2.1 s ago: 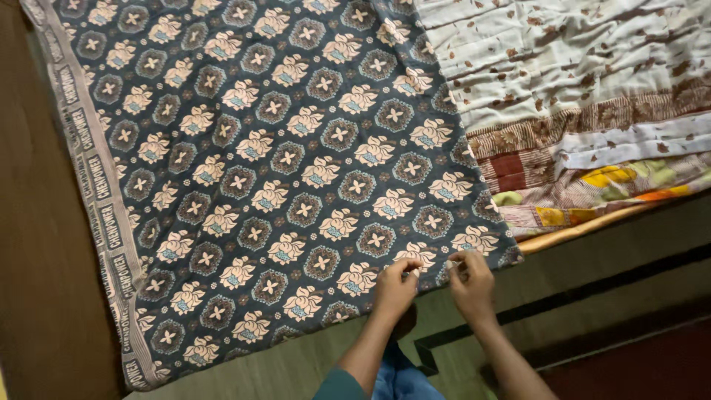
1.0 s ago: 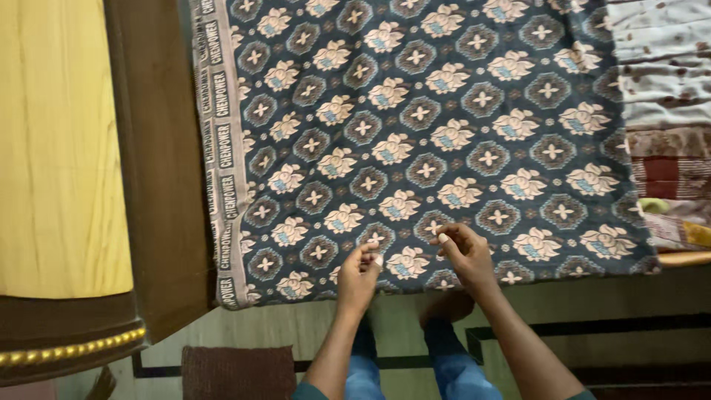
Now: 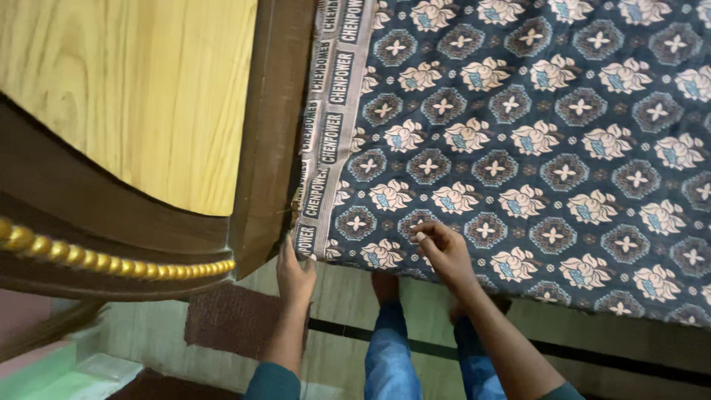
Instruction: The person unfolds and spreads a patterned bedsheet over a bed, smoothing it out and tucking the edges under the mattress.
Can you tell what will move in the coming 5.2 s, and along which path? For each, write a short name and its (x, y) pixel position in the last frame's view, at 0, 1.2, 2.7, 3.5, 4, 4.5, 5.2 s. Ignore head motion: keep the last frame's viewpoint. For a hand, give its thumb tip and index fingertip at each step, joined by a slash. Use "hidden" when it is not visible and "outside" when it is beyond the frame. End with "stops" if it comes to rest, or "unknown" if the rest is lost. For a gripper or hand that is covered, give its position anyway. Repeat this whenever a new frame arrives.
left hand: (312, 256)/(287, 232) (319, 260)/(313, 252) (405, 272)/(398, 259) (446, 298)/(472, 281) (470, 279)/(484, 272) (599, 291)/(624, 291) outside
right hand: (421, 236)/(415, 231) (359, 246)/(353, 239) (425, 316)/(416, 277) (464, 299)/(466, 279) (503, 310)/(506, 297) (602, 324)/(610, 316) outside

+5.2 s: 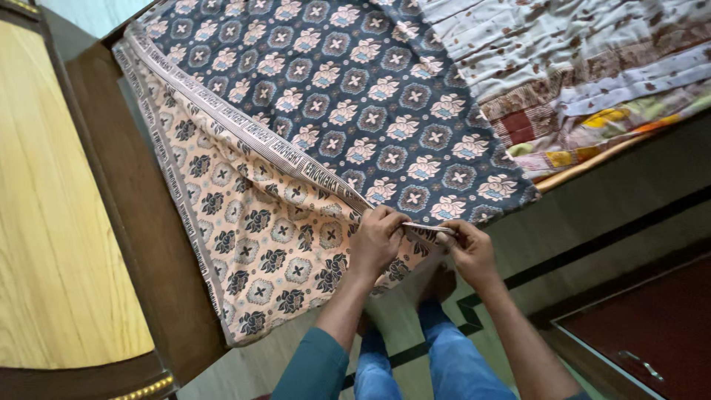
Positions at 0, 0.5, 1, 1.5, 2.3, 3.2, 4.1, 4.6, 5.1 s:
left hand: (402, 228)/(407, 221) (449, 189)/(452, 183) (508, 149)/(512, 143) (556, 127)/(560, 121) (636, 96)/(640, 87) outside outside outside outside
right hand: (440, 235)/(439, 230) (483, 201)/(485, 196) (548, 164)/(550, 162) (591, 151)/(594, 146) (661, 129)/(661, 125) outside outside outside outside

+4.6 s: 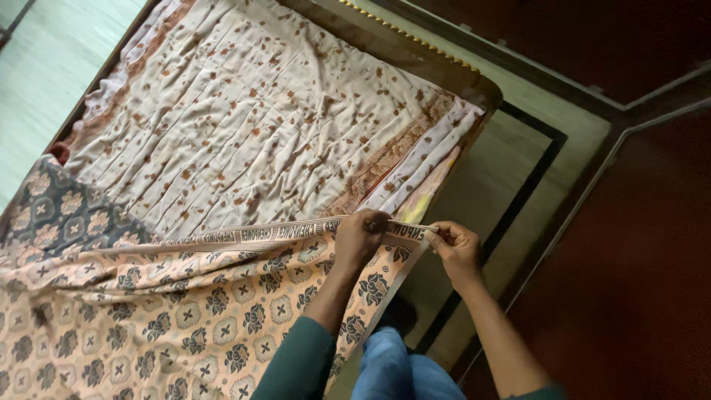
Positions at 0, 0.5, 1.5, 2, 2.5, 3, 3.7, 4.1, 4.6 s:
left hand: (389, 225)/(391, 217) (389, 200)/(394, 193) (410, 153)/(411, 148) (433, 130)/(432, 125) (464, 109)/(463, 105) (487, 92)/(486, 86) (511, 56)/(514, 51) (524, 40)/(521, 38) (528, 32)/(528, 33)
right hand: (429, 233)/(430, 229) (430, 211)/(431, 208) (447, 166)/(447, 164) (467, 144)/(467, 144) (498, 126)/(496, 125) (518, 107)/(517, 108) (540, 76)/(541, 75) (555, 60)/(555, 59) (554, 60)/(553, 62)

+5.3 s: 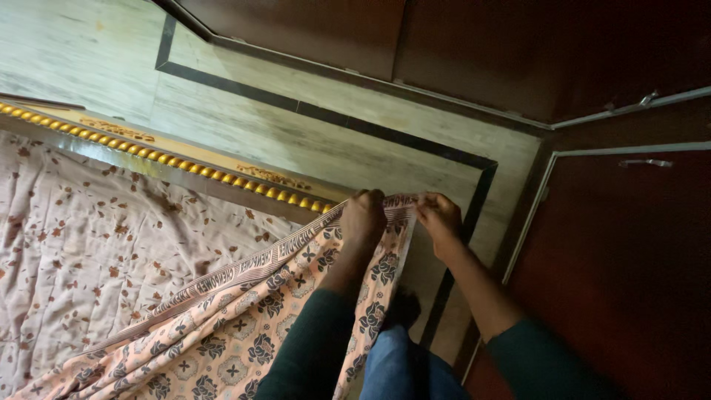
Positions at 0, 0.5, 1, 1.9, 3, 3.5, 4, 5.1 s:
left hand: (375, 199)/(383, 199) (374, 216)/(384, 206) (351, 223)/(352, 213) (363, 171)/(361, 158) (186, 125)/(180, 111) (124, 127)/(126, 114) (58, 111)/(58, 99) outside
right hand: (420, 203)/(419, 199) (425, 205)/(420, 198) (439, 191)/(432, 187) (488, 109)/(474, 111) outside outside outside outside

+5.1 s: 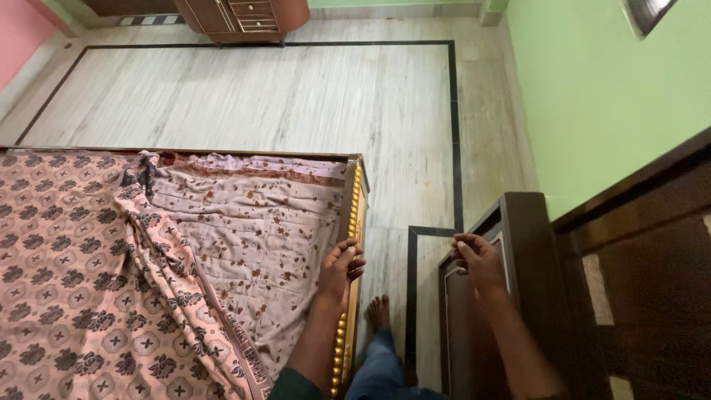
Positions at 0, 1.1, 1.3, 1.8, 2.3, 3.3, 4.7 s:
left hand: (350, 252)/(354, 243) (323, 153)/(328, 148) (320, 138)/(324, 134) (331, 93)/(333, 90) (334, 77)/(336, 75) (310, 16)/(312, 18) (275, 9)/(275, 11)
right hand: (461, 244)/(456, 240) (431, 144)/(427, 140) (432, 126)/(429, 122) (437, 80)/(433, 79) (430, 56)/(426, 57) (387, 4)/(384, 7) outside

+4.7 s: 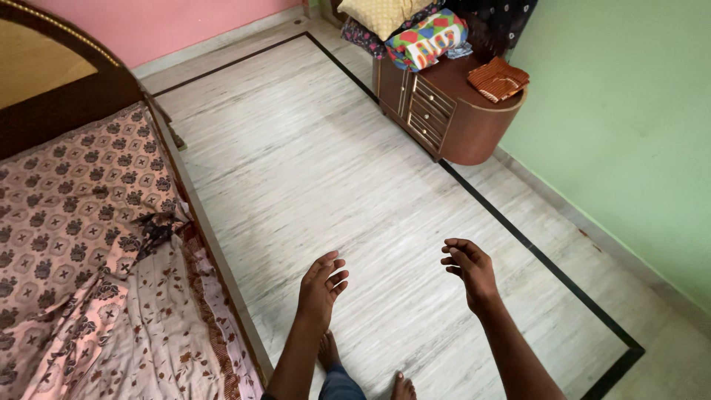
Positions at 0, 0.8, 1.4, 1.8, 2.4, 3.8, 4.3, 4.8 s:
left hand: (329, 263)/(336, 255) (259, 215)/(266, 208) (223, 204)/(227, 198) (217, 182)/(219, 178) (213, 157)/(212, 154) (124, 190)/(122, 189) (126, 202)/(125, 202) (117, 213)/(122, 212)
right hand: (452, 249)/(447, 243) (362, 188)/(360, 184) (315, 168)/(313, 165) (307, 141)/(304, 140) (299, 114)/(295, 114) (189, 124)/(189, 126) (168, 133)/(169, 136) (143, 140)/(143, 144)

